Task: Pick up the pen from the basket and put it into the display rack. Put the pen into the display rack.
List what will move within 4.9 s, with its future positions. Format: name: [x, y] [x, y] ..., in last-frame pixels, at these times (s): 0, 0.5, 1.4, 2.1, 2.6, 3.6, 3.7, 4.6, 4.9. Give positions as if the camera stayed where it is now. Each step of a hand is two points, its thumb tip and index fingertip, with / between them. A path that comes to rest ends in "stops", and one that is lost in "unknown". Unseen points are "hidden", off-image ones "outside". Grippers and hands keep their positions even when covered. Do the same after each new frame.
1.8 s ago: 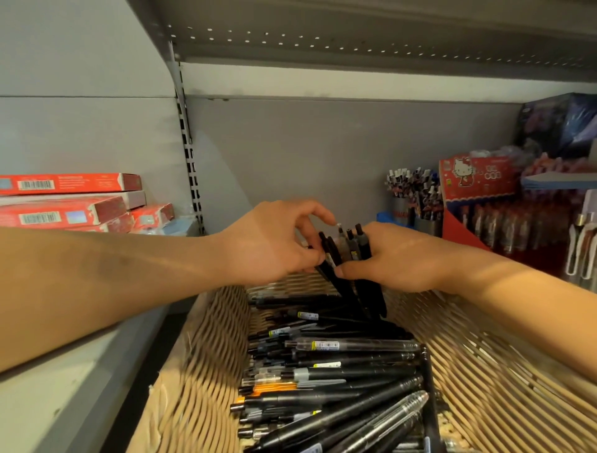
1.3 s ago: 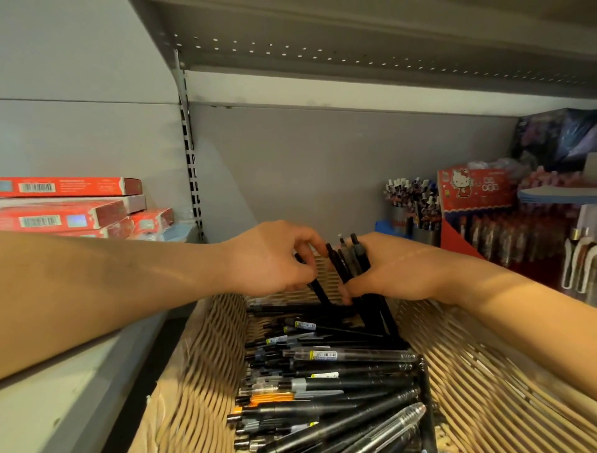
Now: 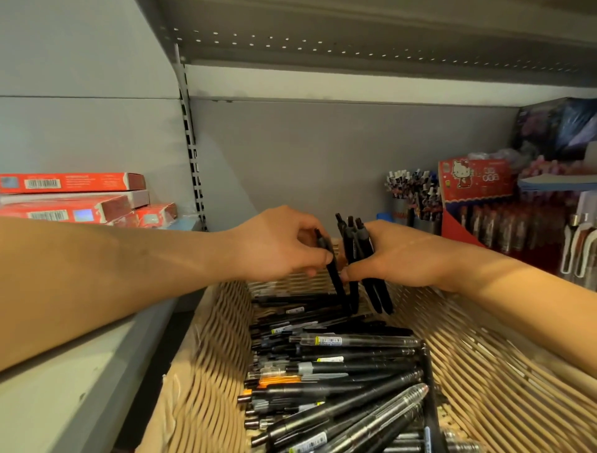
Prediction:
bunch of black pens: [364, 263] [361, 271] [368, 265] [365, 264] [259, 175] outside outside hidden hidden
clear gray pen: hidden hidden [335, 258] [347, 262] [237, 198] hidden hidden hidden hidden
left hand: [333, 256]/[331, 250] [280, 319]/[296, 293] [327, 254]/[334, 256] [338, 249]/[344, 206] [274, 20]/[263, 15] unknown
right hand: [335, 275]/[328, 258] [339, 282]/[336, 273] [339, 269]/[335, 251] [334, 278]/[330, 267] [195, 140]/[191, 127] outside outside unknown

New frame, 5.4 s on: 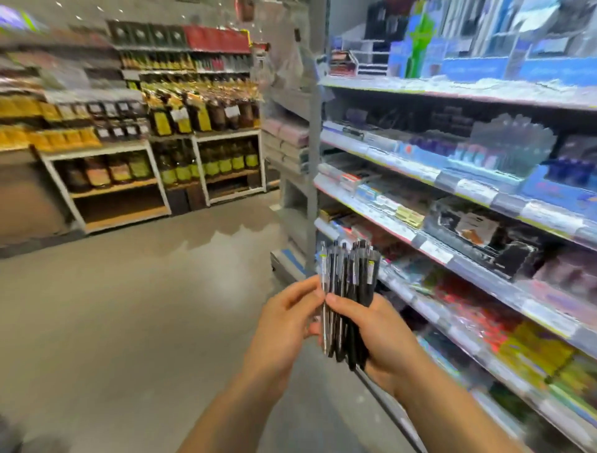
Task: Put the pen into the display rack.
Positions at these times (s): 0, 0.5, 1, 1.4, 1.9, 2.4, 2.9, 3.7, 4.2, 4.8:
bunch of black pens: [348, 301] [315, 187] [334, 95] [335, 70] [369, 9] [386, 20] [381, 30] stops
clear gray pen: [324, 297] [299, 186] [324, 97] [327, 74] [339, 3] [363, 4] hidden hidden hidden hidden
black pen: hidden hidden hidden hidden hidden hidden hidden [369, 25] [352, 5] [364, 20]
left hand: [323, 295]/[336, 282] [299, 185]/[308, 175] [321, 91]/[326, 91] [327, 66]/[328, 60] outside [363, 8]/outside [364, 15]/outside [366, 8]/outside outside [363, 18]/outside
right hand: [325, 300]/[316, 290] [302, 189]/[296, 187] [325, 95]/[321, 98] [327, 70]/[324, 70] [360, 13]/[361, 13] [378, 18]/[379, 17] [372, 27]/[373, 27] stops

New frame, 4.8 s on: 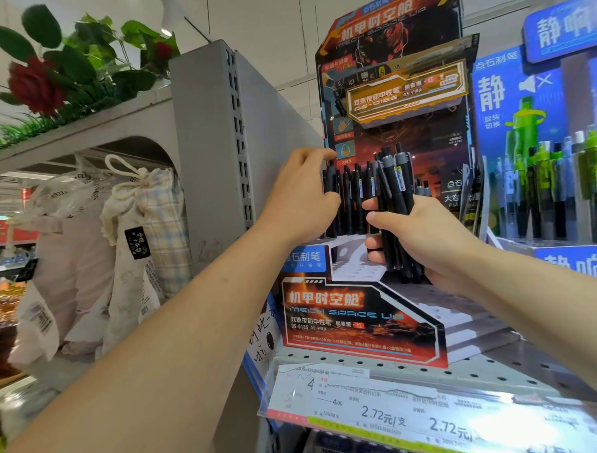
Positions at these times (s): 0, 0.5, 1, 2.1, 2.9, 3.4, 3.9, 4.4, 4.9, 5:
black pen: hidden hidden [358, 213] [329, 196] hidden hidden hidden hidden hidden hidden
black pen: hidden hidden hidden hidden [361, 205] [344, 194] [305, 161] [316, 187] hidden hidden
left hand: [330, 192]/[334, 148] [334, 197]/[326, 151] [350, 182]/[344, 165] [336, 182]/[339, 143] [332, 165]/[335, 135] [326, 159]/[314, 123] [307, 152]/[306, 122] [328, 192]/[311, 156] [336, 165]/[332, 143] [348, 165]/[348, 156]
right hand: [368, 212]/[362, 206] [362, 215]/[360, 214] [355, 215]/[354, 212] [375, 203]/[367, 198] [360, 211]/[358, 211] [364, 203]/[356, 206] [373, 203]/[376, 203] [375, 208]/[376, 207] [359, 205]/[360, 219] [353, 207]/[358, 218]

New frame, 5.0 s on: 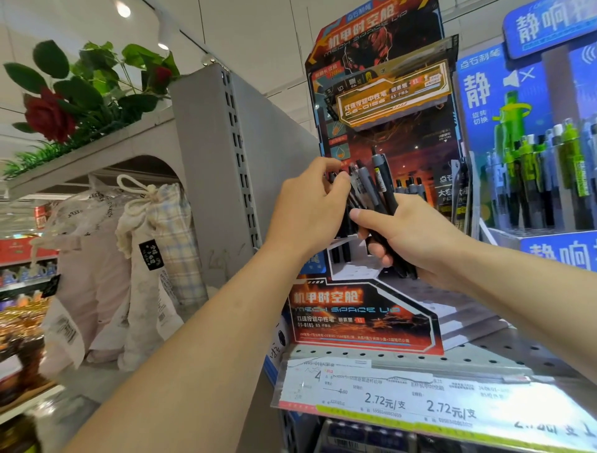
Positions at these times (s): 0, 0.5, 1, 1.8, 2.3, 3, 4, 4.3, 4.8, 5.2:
black pen: hidden [361, 214] [324, 189] [314, 187] [324, 199] hidden hidden hidden hidden hidden
clear pen: hidden [369, 196] [377, 202] [383, 209] [368, 213] [357, 204] [317, 195] [323, 196] [332, 196] hidden
black pen: hidden hidden hidden hidden hidden hidden hidden hidden [369, 194] [353, 201]
left hand: [342, 170]/[342, 161] [339, 177]/[342, 160] [297, 159]/[277, 127] [316, 176]/[312, 142] [335, 196]/[324, 157] [334, 164]/[342, 175] [302, 159]/[293, 136] [311, 163]/[305, 134] [336, 200]/[334, 153] [341, 173]/[326, 149]
right hand: [350, 209]/[355, 219] [355, 199]/[348, 201] [357, 207]/[353, 215] [374, 207]/[361, 196] [358, 211]/[359, 224] [357, 205]/[356, 215] [370, 197]/[362, 209] [371, 204]/[370, 204] [374, 209]/[361, 209] [357, 203]/[348, 206]

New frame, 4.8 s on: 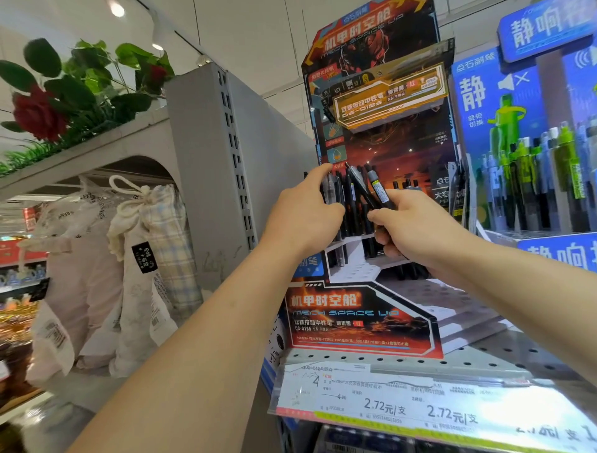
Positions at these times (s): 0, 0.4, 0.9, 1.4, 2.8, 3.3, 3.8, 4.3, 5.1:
black pen: [367, 196] [350, 203] [304, 197] [282, 174] [303, 205] stops
black pen with label: hidden hidden [384, 207] [377, 217] [383, 208] [333, 159] [312, 201] [312, 205] hidden
left hand: [333, 202]/[331, 154] [339, 174]/[323, 150] [291, 159]/[267, 132] [289, 163]/[283, 140] [331, 214]/[286, 170] [336, 251]/[291, 242] [337, 254]/[303, 250] [336, 254]/[300, 248] [336, 253]/[279, 224]
right hand: [372, 211]/[359, 212] [355, 205]/[346, 208] [362, 198]/[345, 189] [365, 193]/[350, 187] [365, 192]/[374, 152] [332, 166]/[350, 88] [314, 205]/[306, 146] [299, 188]/[300, 136] [391, 237]/[382, 175]

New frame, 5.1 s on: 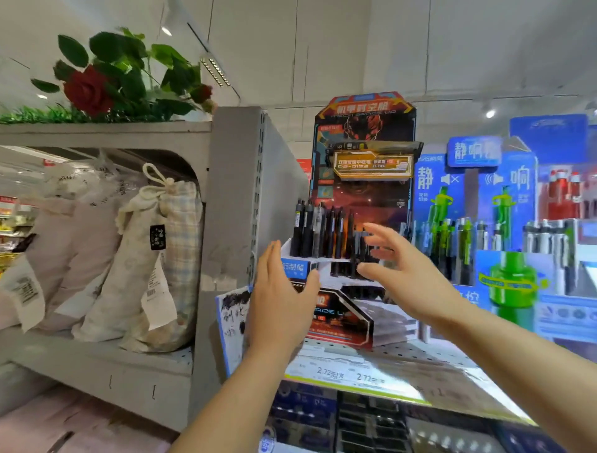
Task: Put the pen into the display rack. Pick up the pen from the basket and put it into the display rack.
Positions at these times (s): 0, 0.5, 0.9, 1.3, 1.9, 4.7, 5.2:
left hand: [316, 267]/[277, 236] outside unknown
right hand: [356, 263]/[359, 221] outside unknown

